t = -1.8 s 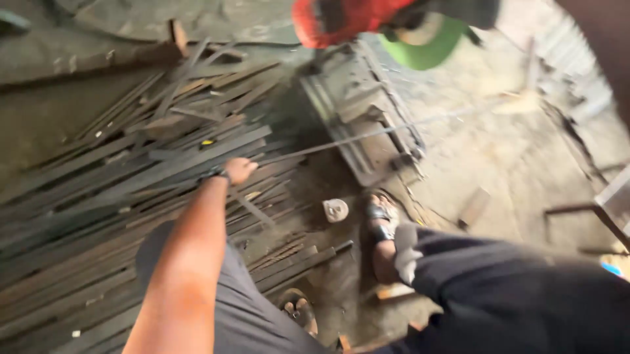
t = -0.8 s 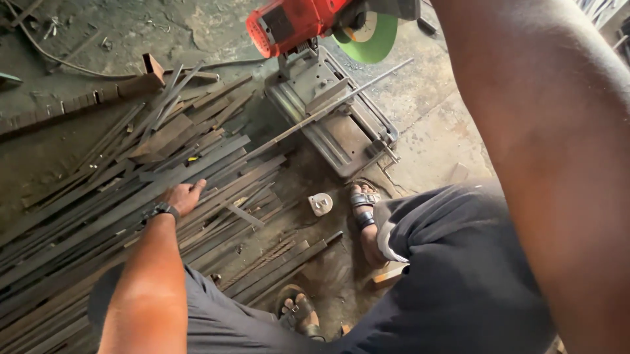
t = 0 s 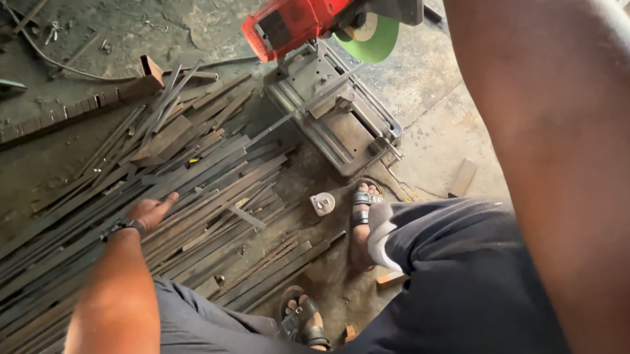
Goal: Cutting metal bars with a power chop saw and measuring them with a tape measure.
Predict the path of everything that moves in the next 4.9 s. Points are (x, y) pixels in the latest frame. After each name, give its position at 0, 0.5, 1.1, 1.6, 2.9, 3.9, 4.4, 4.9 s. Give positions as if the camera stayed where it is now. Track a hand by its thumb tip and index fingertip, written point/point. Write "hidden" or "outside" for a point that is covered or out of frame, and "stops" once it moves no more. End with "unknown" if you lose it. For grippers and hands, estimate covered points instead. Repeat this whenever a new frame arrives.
red chop saw with green disc: (327, 33) (341, 47) (352, 65) (350, 68) (354, 74) (357, 75) (360, 77) (331, 56)
long thin metal bar: (252, 142) (256, 154) (262, 152) (262, 155) (259, 155) (260, 151) (260, 150) (259, 146)
left hand: (176, 196)/(162, 217) (177, 205)/(160, 213) (183, 203)/(168, 213) (181, 206)/(166, 215) (182, 205)/(169, 217) (184, 202)/(171, 214) (184, 200)/(168, 211) (193, 191)/(181, 201)

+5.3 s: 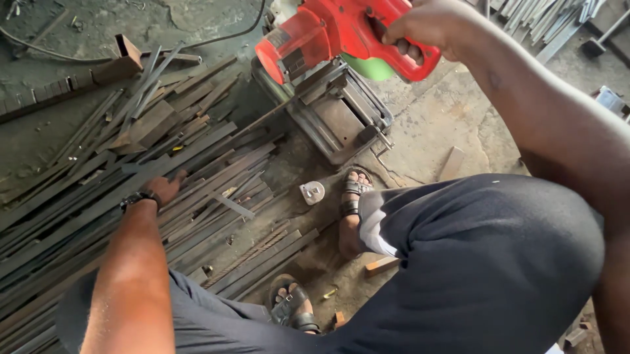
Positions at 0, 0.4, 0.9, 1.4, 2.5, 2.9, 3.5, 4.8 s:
red chop saw with green disc: (335, 35) (339, 40) (339, 40) (341, 43) (346, 46) (347, 47) (346, 49) (335, 38)
long thin metal bar: (252, 126) (252, 125) (252, 124) (254, 125) (257, 123) (256, 123) (257, 123) (265, 118)
left hand: (184, 172)/(169, 184) (187, 171)/(171, 182) (186, 171)/(171, 182) (188, 171)/(173, 182) (192, 168)/(175, 182) (191, 167)/(176, 183) (193, 169)/(177, 182) (213, 153)/(197, 166)
right hand: (386, 39)/(395, 45) (393, 58)/(401, 63) (393, 61)/(402, 66) (391, 64)/(402, 71) (396, 73)/(402, 75) (398, 74)/(403, 76) (399, 76)/(404, 77) (391, 47)/(398, 50)

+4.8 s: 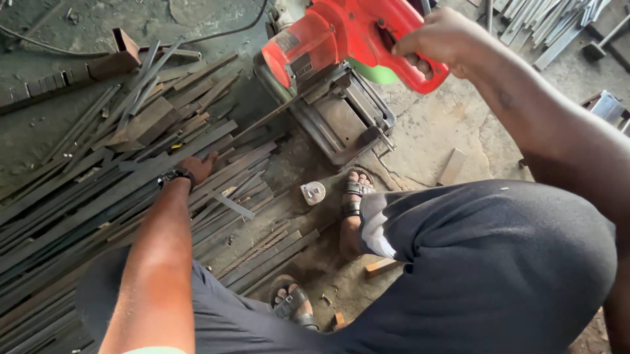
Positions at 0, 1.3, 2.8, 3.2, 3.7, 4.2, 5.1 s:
red chop saw with green disc: (342, 39) (347, 43) (351, 46) (351, 48) (353, 55) (330, 32) (338, 42)
long thin metal bar: (267, 118) (269, 115) (270, 113) (273, 116) (271, 120) (279, 107) (282, 105)
left hand: (215, 153)/(198, 165) (216, 153)/(200, 165) (218, 148)/(201, 163) (222, 151)/(202, 163) (220, 154)/(211, 162) (239, 135)/(227, 140) (241, 134)/(224, 148)
right hand: (397, 49)/(404, 52) (400, 65)/(410, 72) (400, 74)/(409, 82) (401, 77)/(410, 83) (405, 87)/(412, 91) (388, 27)/(393, 30) (395, 58)/(405, 64)

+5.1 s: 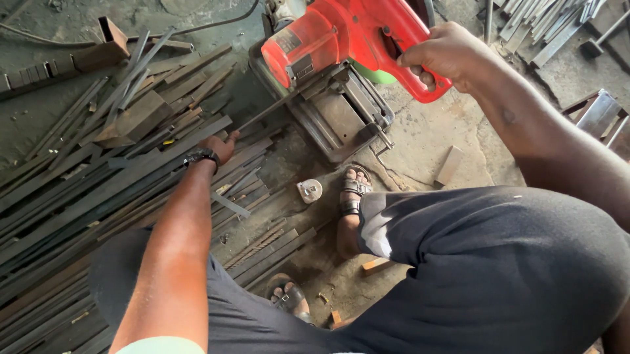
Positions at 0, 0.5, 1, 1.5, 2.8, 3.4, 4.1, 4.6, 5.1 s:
red chop saw with green disc: (344, 41) (345, 43) (344, 43) (343, 45) (348, 44) (330, 36) (336, 45) stops
left hand: (237, 132)/(220, 146) (239, 131)/(217, 143) (237, 130)/(217, 144) (238, 131)/(219, 145) (243, 131)/(226, 148) (256, 118)/(236, 129) (260, 116)/(237, 127) stops
right hand: (403, 60)/(413, 66) (403, 63)/(413, 68) (397, 67)/(406, 73) (397, 72)/(406, 78) (407, 70)/(415, 74) (390, 44)/(397, 47) (394, 68)/(406, 76) (395, 69)/(406, 77) (393, 71)/(402, 79)

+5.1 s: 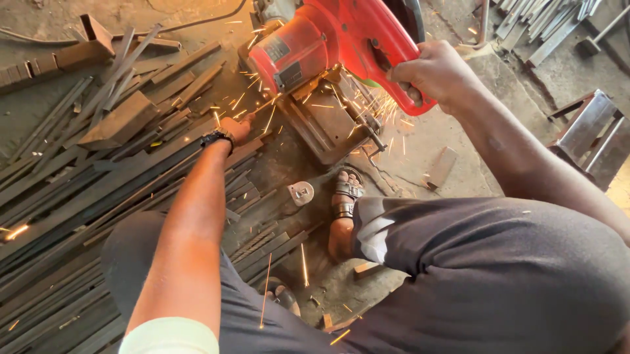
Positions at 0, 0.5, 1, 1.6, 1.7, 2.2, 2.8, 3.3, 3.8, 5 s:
red chop saw with green disc: (333, 45) (331, 42) (332, 48) (332, 47) (334, 33) (327, 22) (339, 51) (339, 56) (341, 57) (344, 58)
long thin metal bar: (276, 99) (272, 101) (272, 105) (271, 104) (266, 109) (250, 120) (254, 119) (254, 119) (254, 120) (249, 121)
left hand: (254, 115)/(233, 127) (255, 115)/(234, 128) (256, 117)/(234, 129) (242, 127)/(228, 138) (230, 137)/(221, 144) (184, 173)/(174, 184) (200, 158)/(187, 168) stops
right hand: (391, 74)/(401, 83) (389, 76)/(395, 78) (391, 82)/(397, 85) (392, 67)/(403, 66) (390, 37)/(393, 33) (390, 32)/(391, 28) (400, 56)/(407, 59) (398, 68)/(409, 73) (399, 75)/(409, 80) (393, 90)/(400, 93)

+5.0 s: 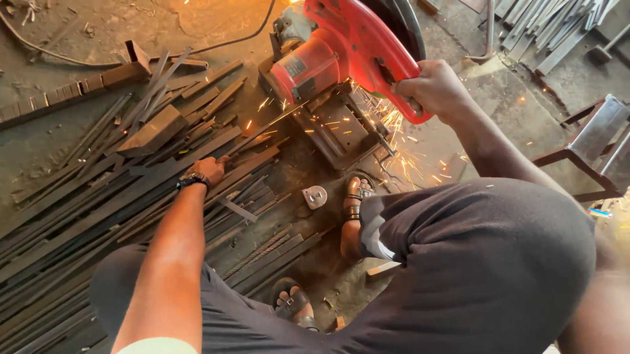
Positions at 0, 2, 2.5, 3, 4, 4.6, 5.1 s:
red chop saw with green disc: (345, 57) outside outside outside outside outside outside
short cut metal piece: hidden (431, 68) (406, 79) (430, 56) (366, 60) (394, 56) (399, 52)
left hand: (227, 156)/(214, 164) (342, 50)/outside unknown
right hand: (396, 88)/(403, 91) (468, 115)/(470, 104) (369, 107)/(377, 106) (399, 80)/(400, 77) (374, 55)/(366, 54) (385, 67)/(380, 61) (389, 66)/(385, 60)

